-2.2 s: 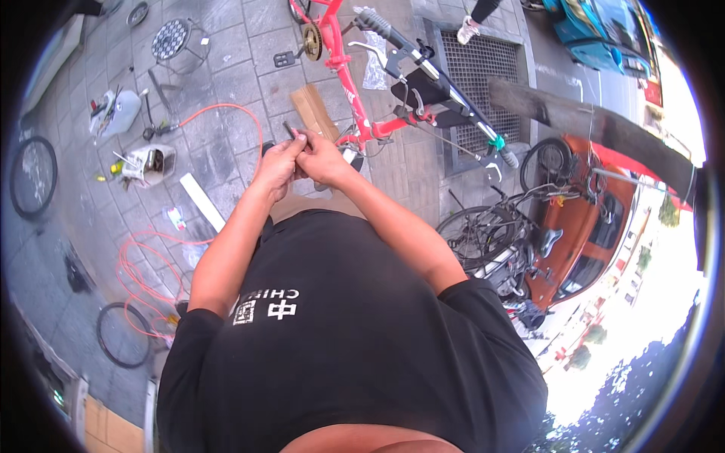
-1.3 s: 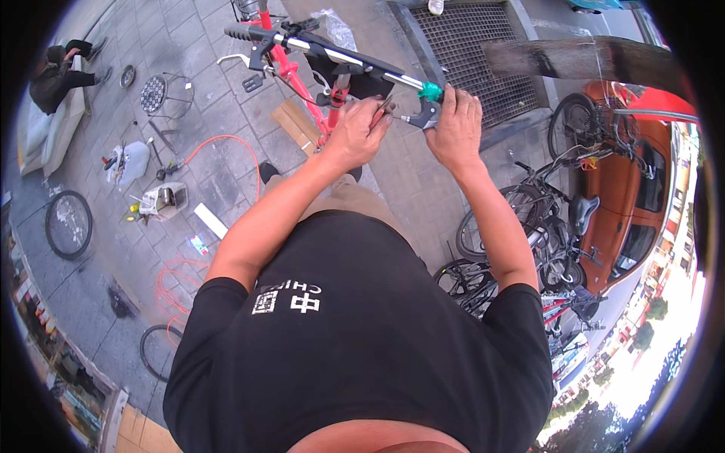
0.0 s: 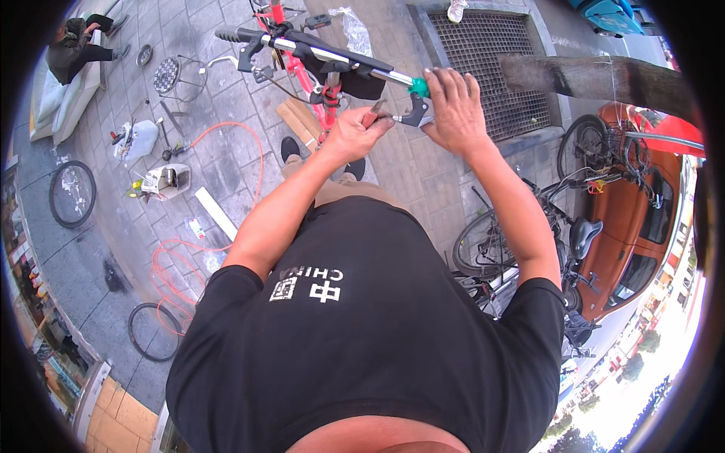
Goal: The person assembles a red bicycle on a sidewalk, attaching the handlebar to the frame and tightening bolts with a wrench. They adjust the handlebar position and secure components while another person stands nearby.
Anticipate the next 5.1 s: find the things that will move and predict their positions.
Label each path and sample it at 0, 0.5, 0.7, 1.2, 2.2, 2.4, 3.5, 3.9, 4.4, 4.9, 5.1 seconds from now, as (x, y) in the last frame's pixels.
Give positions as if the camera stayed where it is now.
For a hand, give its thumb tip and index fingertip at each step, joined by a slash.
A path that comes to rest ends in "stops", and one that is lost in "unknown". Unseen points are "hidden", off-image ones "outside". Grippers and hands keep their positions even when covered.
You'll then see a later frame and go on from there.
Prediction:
red folding bicycle: (297, 68) (292, 74) (288, 71) (299, 93) (300, 99) (303, 101) (265, 96) (273, 126) (221, 127) (192, 103) (205, 88)
red-handled pliers: (372, 116) (379, 114) (375, 112) (393, 116) (300, 133) (239, 178) (163, 137) (161, 159) (160, 182) hidden hidden
left hand: (392, 123)/(389, 121) (393, 121)/(390, 121) (390, 119)/(387, 120) (403, 119)/(400, 109) (306, 131)/(307, 128) (252, 169)/(257, 168) (177, 121)/(186, 113) (172, 47)/(183, 52) (135, 151)/(150, 145) (102, 120)/(111, 119) (105, 95)/(114, 95)
right hand: (425, 116)/(423, 76) (410, 112)/(413, 107) (411, 109)/(413, 103) (422, 105)/(428, 98) (420, 115)/(421, 75) (401, 124)/(423, 76) (360, 53)/(352, 22) (310, 56)/(339, 44) (199, 74)/(205, 85) (200, 57)/(213, 46) (281, 22)/outside

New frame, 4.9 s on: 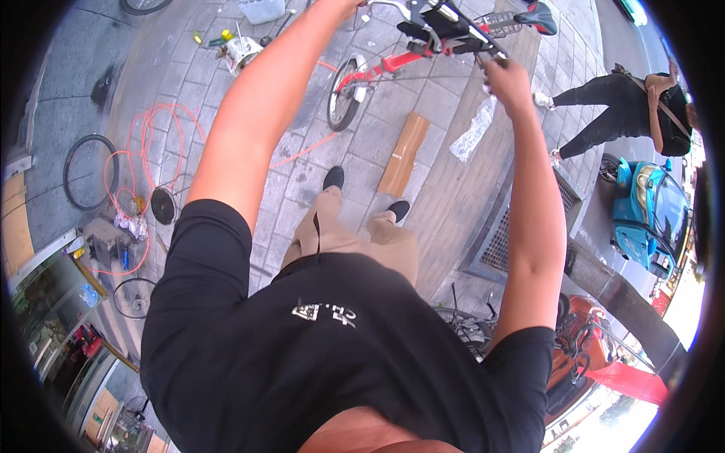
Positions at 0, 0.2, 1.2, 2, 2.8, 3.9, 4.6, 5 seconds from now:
red folding bicycle: (413, 57) (423, 56) (459, 94) (437, 103) (437, 80) (509, 98) (497, 87) (497, 84)
red-handled pliers: hidden hidden hidden hidden (286, 170) (417, 111) (425, 119) (430, 111)
left hand: outside outside outside/(419, 3) outside (293, 156)/(298, 165) (411, 92)/(425, 98) (423, 94)/(430, 102) (428, 87)/(434, 93)
right hand: (487, 61)/(489, 62) (520, 102)/(529, 87) (515, 175)/(517, 165) (514, 183)/(530, 166) (506, 191)/(526, 181) (480, 179)/(467, 175) (477, 185)/(471, 188) (484, 186)/(475, 187)

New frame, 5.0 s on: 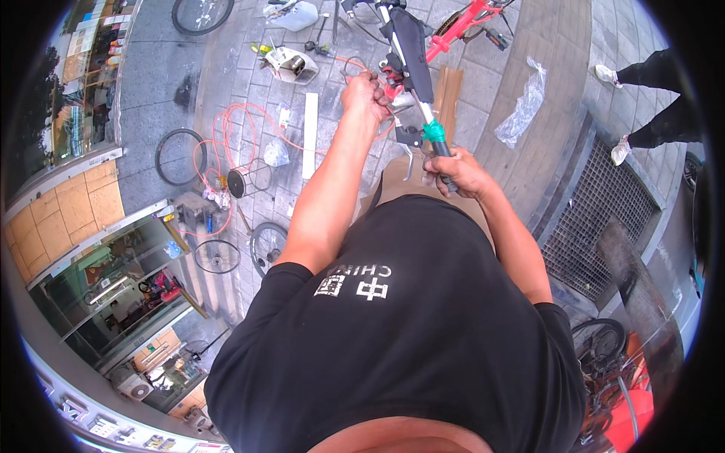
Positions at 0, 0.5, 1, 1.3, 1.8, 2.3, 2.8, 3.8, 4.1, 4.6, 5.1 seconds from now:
red folding bicycle: (439, 43) (438, 43) (449, 44) (450, 47) (443, 50) (443, 38) (461, 21) (450, 24) (443, 44) (427, 42) (399, 47)
red-handled pliers: (376, 93) (378, 89) (345, 85) (339, 94) (338, 80) (382, 85) (405, 69) (388, 82) (366, 97) (318, 179) (310, 196)
left hand: (370, 70)/(375, 75) (375, 68)/(378, 76) (338, 64)/(346, 71) (334, 73)/(342, 78) (337, 64)/(349, 71) (373, 62)/(380, 70) (402, 61)/(406, 64) (374, 66)/(381, 71) (352, 81)/(364, 83) (310, 163)/(316, 164) (305, 185)/(312, 187)
right hand: (431, 164)/(428, 166) (427, 161)/(423, 158) (390, 157)/(388, 162) (382, 153)/(382, 166) (395, 163)/(392, 171) (414, 146)/(434, 127) (406, 120)/(420, 107) (412, 126)/(424, 111) (436, 128)/(452, 132) (398, 98)/(423, 111) (350, 103)/(368, 115)

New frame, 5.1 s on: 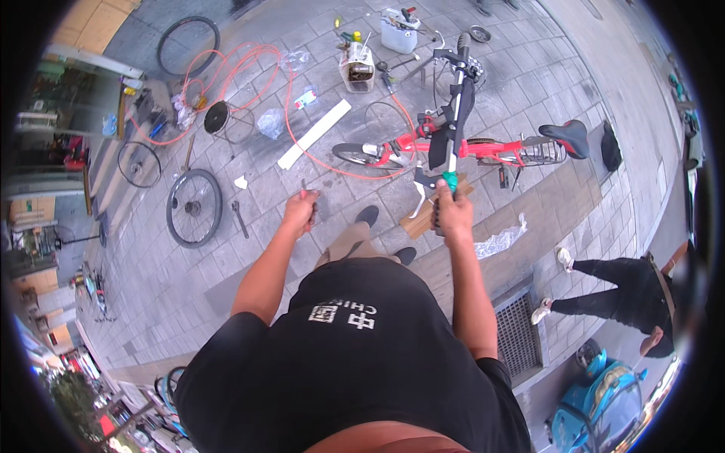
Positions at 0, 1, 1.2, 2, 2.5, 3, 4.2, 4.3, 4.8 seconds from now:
red folding bicycle: (464, 147) (454, 168) (444, 166) stops
red-handled pliers: (309, 205) (236, 171) (245, 134) (301, 44) (307, 44) (307, 33) hidden hidden hidden
green-handled pliers: (346, 37) (346, 37) (346, 37) (346, 37) (346, 37) (338, 50) (269, 173) (232, 190) (248, 256)
left hand: (314, 192)/(316, 197) (241, 163)/(246, 163) (250, 122)/(257, 123) (307, 40)/(309, 49) (312, 42)/(312, 47) (308, 31)/(310, 37) (320, 50)/(320, 52) (325, 47)/(326, 48) (277, 75)/(276, 72)
right hand: (440, 181)/(439, 198) (436, 251)/(438, 269) (410, 211)/(427, 227) (297, 47)/(303, 55) (346, 45)/(343, 49) (332, 53)/(332, 57) (267, 170)/(258, 172) (232, 188)/(224, 190) (244, 251)/(241, 252)

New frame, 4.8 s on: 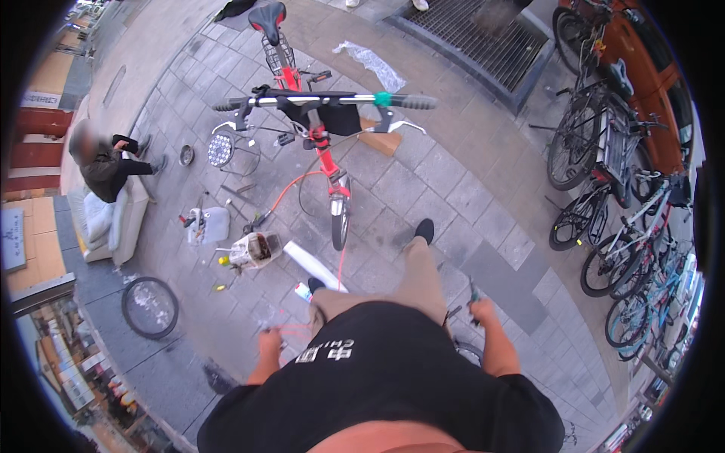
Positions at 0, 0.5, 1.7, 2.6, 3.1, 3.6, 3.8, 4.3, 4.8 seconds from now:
red folding bicycle: (308, 122) (308, 122) (308, 122) (301, 107) (266, 138) (268, 146) stops
green-handled pliers: (475, 294) (498, 155) (419, 10) (351, 49) (322, 85) (309, 89) stops
left hand: (278, 321)/(276, 323) (352, 260)/(348, 263) (459, 142)/(464, 149) (276, 63)/(271, 70) (208, 81)/(206, 87) (210, 87)/(206, 94) stops
right hand: (471, 301)/(473, 304) (497, 172)/(493, 171) (431, 20)/(427, 25) (363, 54)/(362, 60) (330, 87)/(327, 92) (318, 91)/(317, 96) (315, 89)/(316, 94) stops

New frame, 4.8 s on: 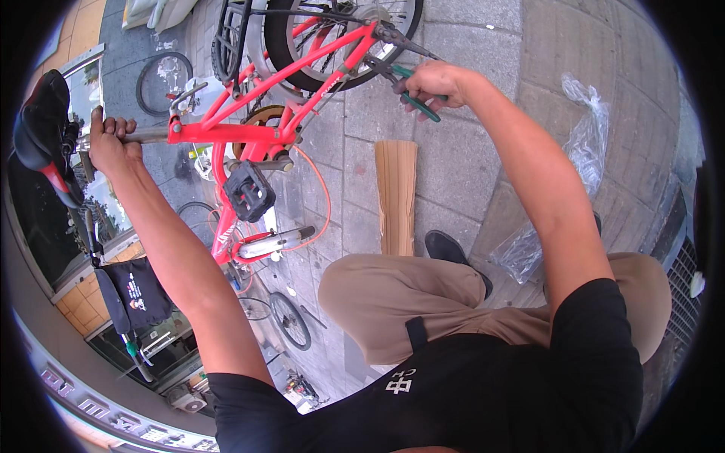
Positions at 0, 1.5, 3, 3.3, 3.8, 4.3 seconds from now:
right hand: (412, 94)/(400, 92) (409, 96)/(401, 97) (409, 98)/(402, 100) (399, 89)/(389, 93) (425, 106)/(425, 95) (361, 106)/(372, 113)

